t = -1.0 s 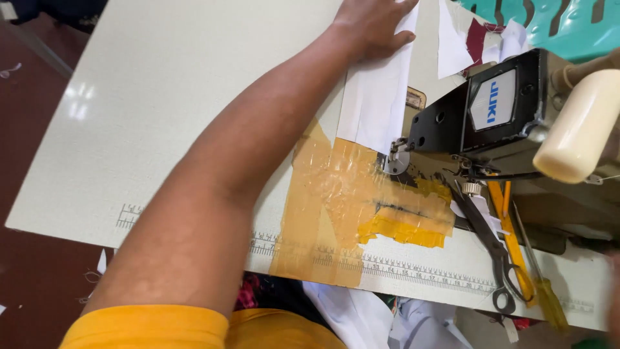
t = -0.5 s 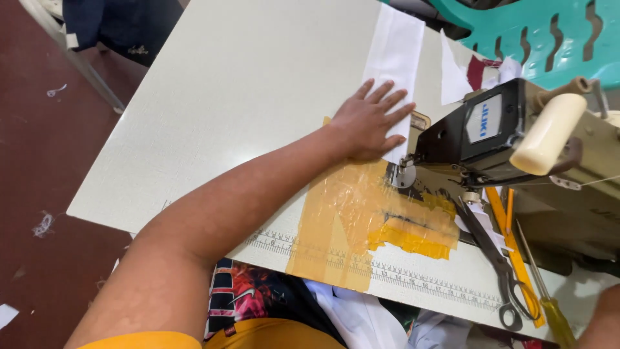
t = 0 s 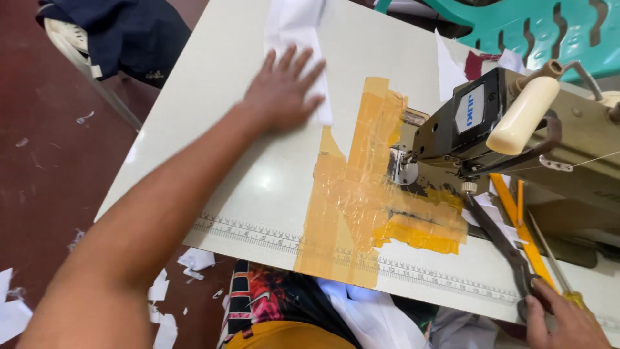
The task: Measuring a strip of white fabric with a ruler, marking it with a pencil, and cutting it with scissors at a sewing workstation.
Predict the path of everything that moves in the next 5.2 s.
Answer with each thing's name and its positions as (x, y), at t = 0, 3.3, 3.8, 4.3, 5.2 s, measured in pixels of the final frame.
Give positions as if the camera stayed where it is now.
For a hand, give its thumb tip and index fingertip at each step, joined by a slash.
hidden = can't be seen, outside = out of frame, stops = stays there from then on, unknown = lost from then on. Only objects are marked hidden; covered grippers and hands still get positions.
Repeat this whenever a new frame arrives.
long white fabric strip: (295, 34) (339, 166) (343, 166) (341, 162) (338, 150)
black tailor's scissors: (513, 257) (348, 325) (351, 310) (354, 293) (356, 269)
left hand: (326, 99)/(327, 62) (343, 241)/(352, 237) (357, 243)/(353, 247) (352, 242)/(353, 246) (342, 249)/(346, 255)
right hand: (528, 299)/(540, 283) outside unknown

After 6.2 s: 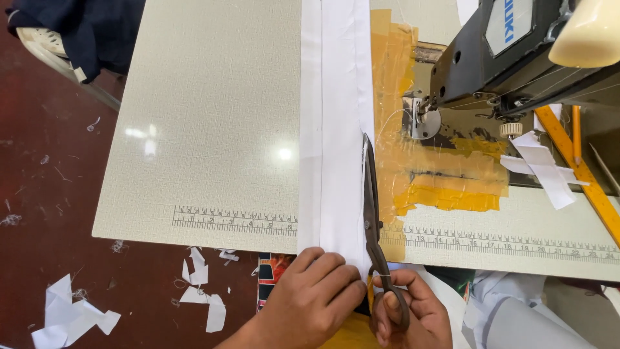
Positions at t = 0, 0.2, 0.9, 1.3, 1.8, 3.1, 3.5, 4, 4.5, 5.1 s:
long white fabric strip: (334, 121) (335, 130) (339, 139) (337, 125) (346, 119) (343, 140) (341, 144) (340, 153) (346, 143) (346, 147)
black tailor's scissors: (373, 231) (374, 223) (376, 223) (376, 232) (377, 220) (373, 233) (374, 229) (376, 224) (381, 213) (383, 218)
left hand: (362, 281)/(357, 285) (362, 294)/(355, 302) (363, 316)/(358, 322) (364, 250)/(363, 229) (365, 232)/(355, 240) (364, 303)/(351, 315) (352, 305)/(345, 314) (355, 329)/(347, 324) (364, 238)/(358, 244) (372, 286)/(359, 300)
right hand: (386, 293)/(377, 285) (390, 286)/(375, 277) (392, 284)/(376, 277) (391, 297)/(381, 288) (392, 280)/(376, 271) (385, 296)/(375, 291) (385, 293)/(375, 287) (387, 285)/(379, 279) (398, 269)/(382, 264) (398, 281)/(383, 276)

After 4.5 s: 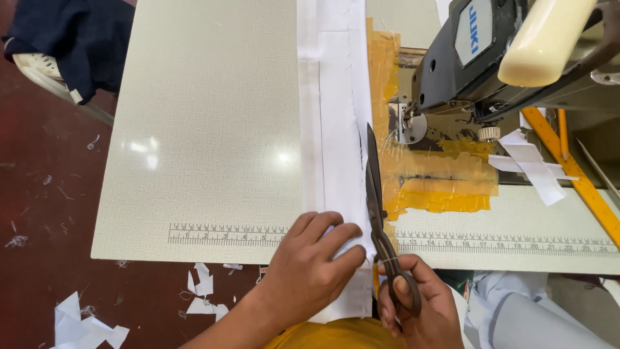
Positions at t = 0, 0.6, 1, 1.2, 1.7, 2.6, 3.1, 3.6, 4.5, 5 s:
long white fabric strip: (334, 155) (335, 158) (338, 163) (338, 164) (339, 168) (333, 158) (333, 159) (335, 137) (332, 148) (328, 155)
black tailor's scissors: (376, 219) (378, 224) (380, 224) (380, 225) (378, 216) (376, 230) (374, 244) (370, 239) (373, 236) (376, 240)
left hand: (357, 248)/(351, 255) (367, 295)/(356, 309) (369, 316)/(355, 325) (367, 318)/(354, 323) (359, 331)/(349, 330) (357, 260)/(353, 273) (354, 259)/(350, 256) (352, 184)/(346, 186) (350, 206)/(344, 210) (355, 215)/(347, 210)
right hand: (395, 275)/(380, 270) (395, 287)/(381, 283) (398, 282)/(384, 279) (396, 285)/(385, 281) (395, 272)/(383, 270) (392, 289)/(381, 284) (397, 311)/(379, 302) (390, 306)/(373, 295) (387, 299)/(379, 293) (398, 306)/(380, 295)

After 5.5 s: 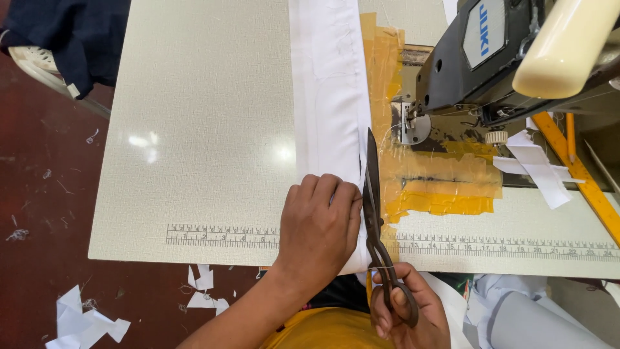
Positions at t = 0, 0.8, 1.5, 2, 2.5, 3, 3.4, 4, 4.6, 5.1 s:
long white fabric strip: (329, 150) (328, 161) (332, 165) (331, 169) (330, 174) (327, 167) (325, 144) (324, 149) (318, 160) (325, 149)
black tailor's scissors: (373, 227) (378, 246) (377, 225) (377, 214) (377, 211) (377, 209) (384, 255) (377, 243) (379, 250) (378, 257)
left hand: (355, 196)/(350, 201) (353, 230)/(347, 239) (356, 248)/(349, 260) (355, 262)/(348, 273) (356, 286)/(347, 293) (356, 235)/(349, 224) (356, 197)/(347, 184) (353, 200)/(346, 192) (353, 222)/(340, 220) (339, 182)/(347, 196)
right hand: (392, 288)/(376, 281) (400, 312)/(382, 301) (397, 286)/(381, 276) (399, 272)/(382, 266) (398, 269)/(385, 263) (399, 266)/(386, 261) (417, 321)/(399, 311) (399, 309)/(387, 299) (404, 318)/(393, 308) unknown

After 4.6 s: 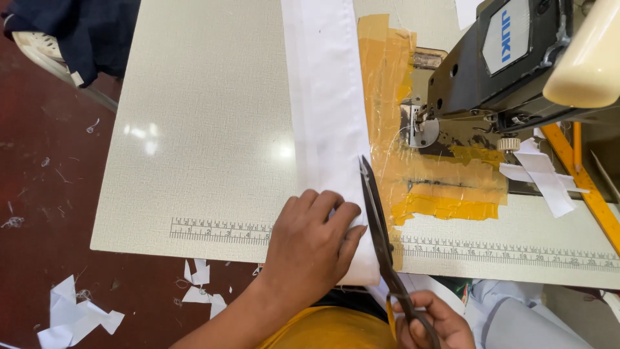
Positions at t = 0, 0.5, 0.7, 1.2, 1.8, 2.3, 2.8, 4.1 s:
long white fabric strip: (329, 160) (337, 148) (337, 151) (338, 150) (332, 150) (330, 151) (334, 156) (333, 141)
black tailor's scissors: (384, 252) (384, 258) (384, 261) (384, 267) (382, 236) (379, 214) hidden (379, 233)
left hand: (363, 223)/(350, 221) (349, 183)/(357, 197) (356, 186)/(360, 192) (361, 184)/(359, 195) (361, 185)/(356, 197) (363, 187)/(353, 199) (367, 199)/(356, 192) (359, 178)/(354, 178)

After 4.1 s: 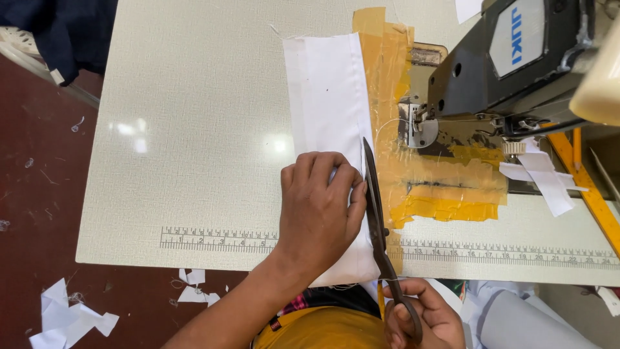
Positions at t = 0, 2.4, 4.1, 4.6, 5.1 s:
long white fabric strip: (329, 143) outside outside (355, 276) (349, 189)
black tailor's scissors: (378, 238) (508, 206) stops
left hand: (357, 182)/(352, 182) outside outside/(265, 321) unknown
right hand: (392, 302)/(384, 293) outside/(437, 295) outside/(492, 348) unknown

